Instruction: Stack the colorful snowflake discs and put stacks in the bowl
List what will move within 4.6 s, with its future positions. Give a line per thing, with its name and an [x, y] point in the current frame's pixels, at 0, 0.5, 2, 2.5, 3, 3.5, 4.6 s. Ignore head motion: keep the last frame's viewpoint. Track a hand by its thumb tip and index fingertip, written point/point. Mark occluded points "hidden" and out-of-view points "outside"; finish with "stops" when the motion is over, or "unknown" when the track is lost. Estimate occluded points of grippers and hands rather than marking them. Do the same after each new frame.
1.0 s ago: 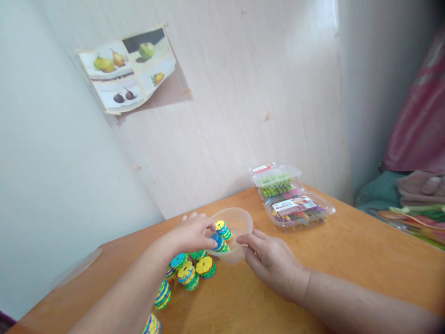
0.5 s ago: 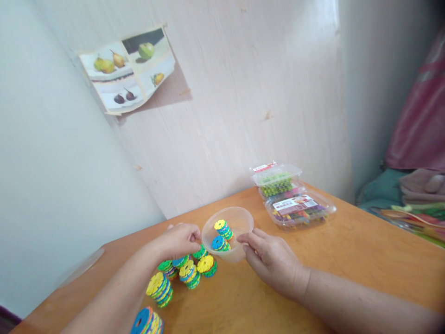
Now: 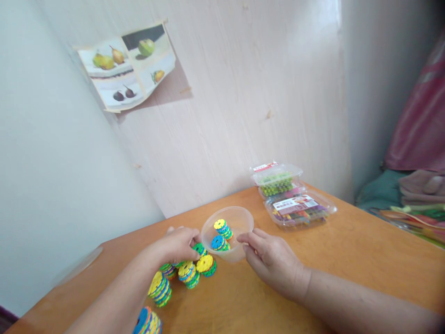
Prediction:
green snowflake disc: [199, 249] [207, 224] [218, 242] [218, 242] [218, 242] hidden hidden
blue snowflake disc: hidden [199, 252] [199, 252] [199, 249] [199, 224] [217, 242] [216, 243]
left hand: [195, 257]/[198, 248] [208, 233]/[209, 223] [195, 252]/[198, 249] [198, 257]/[200, 250] [198, 230]/[200, 225] [214, 239]/[216, 234] [184, 278]/[193, 264]

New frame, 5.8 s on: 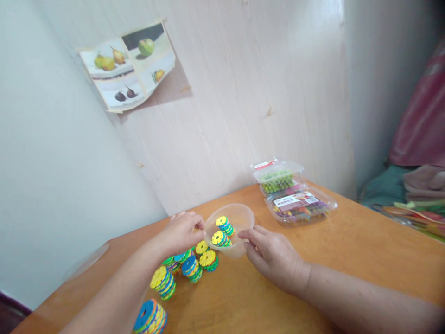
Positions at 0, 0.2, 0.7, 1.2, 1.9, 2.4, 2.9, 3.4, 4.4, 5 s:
yellow snowflake disc: [202, 247] [202, 247] [202, 250] [202, 251] [197, 239] [219, 237] [221, 223] stops
left hand: [204, 234]/[204, 232] [201, 252]/[201, 248] [207, 268]/[207, 256] [207, 269]/[212, 255] [201, 248]/[200, 239] [216, 235]/[216, 225] [215, 228]/[216, 228] [219, 246]/[217, 260] [209, 230]/[213, 234] [212, 230]/[214, 230]
right hand: [250, 247]/[239, 240] [250, 247]/[239, 241] [251, 247]/[240, 240] [253, 243]/[243, 238] [252, 245]/[242, 240] [252, 245]/[241, 240] [253, 241]/[244, 232] [246, 251]/[241, 246] [253, 229]/[248, 220] [252, 231]/[247, 223]

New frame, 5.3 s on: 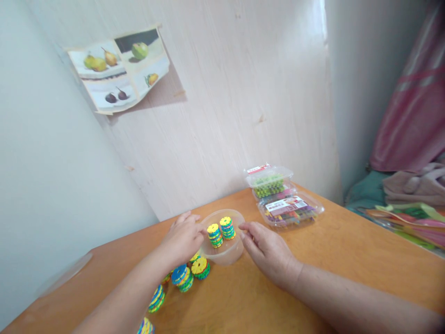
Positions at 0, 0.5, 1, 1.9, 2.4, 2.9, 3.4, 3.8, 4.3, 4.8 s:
light blue snowflake disc: hidden hidden [171, 254] [174, 246] [212, 240] [217, 254] stops
left hand: [200, 235]/[207, 236] [185, 240]/[192, 234] [172, 262]/[183, 250] [173, 252]/[180, 243] [214, 248]/[214, 243] [208, 245]/[208, 247] [174, 274]/[182, 269] [176, 283]/[186, 271] [176, 281]/[182, 269] [177, 282]/[186, 268]
right hand: [244, 237]/[239, 232] [243, 240]/[242, 245] stops

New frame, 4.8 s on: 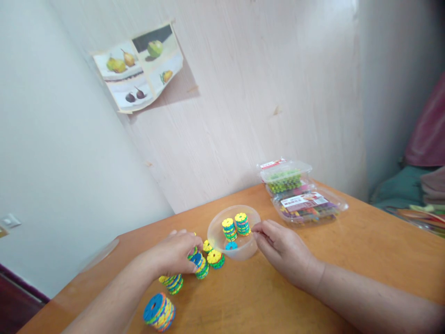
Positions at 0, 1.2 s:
blue snowflake disc: [197, 260] [223, 233]
left hand: [195, 269]/[201, 257] [224, 240]/[224, 233]

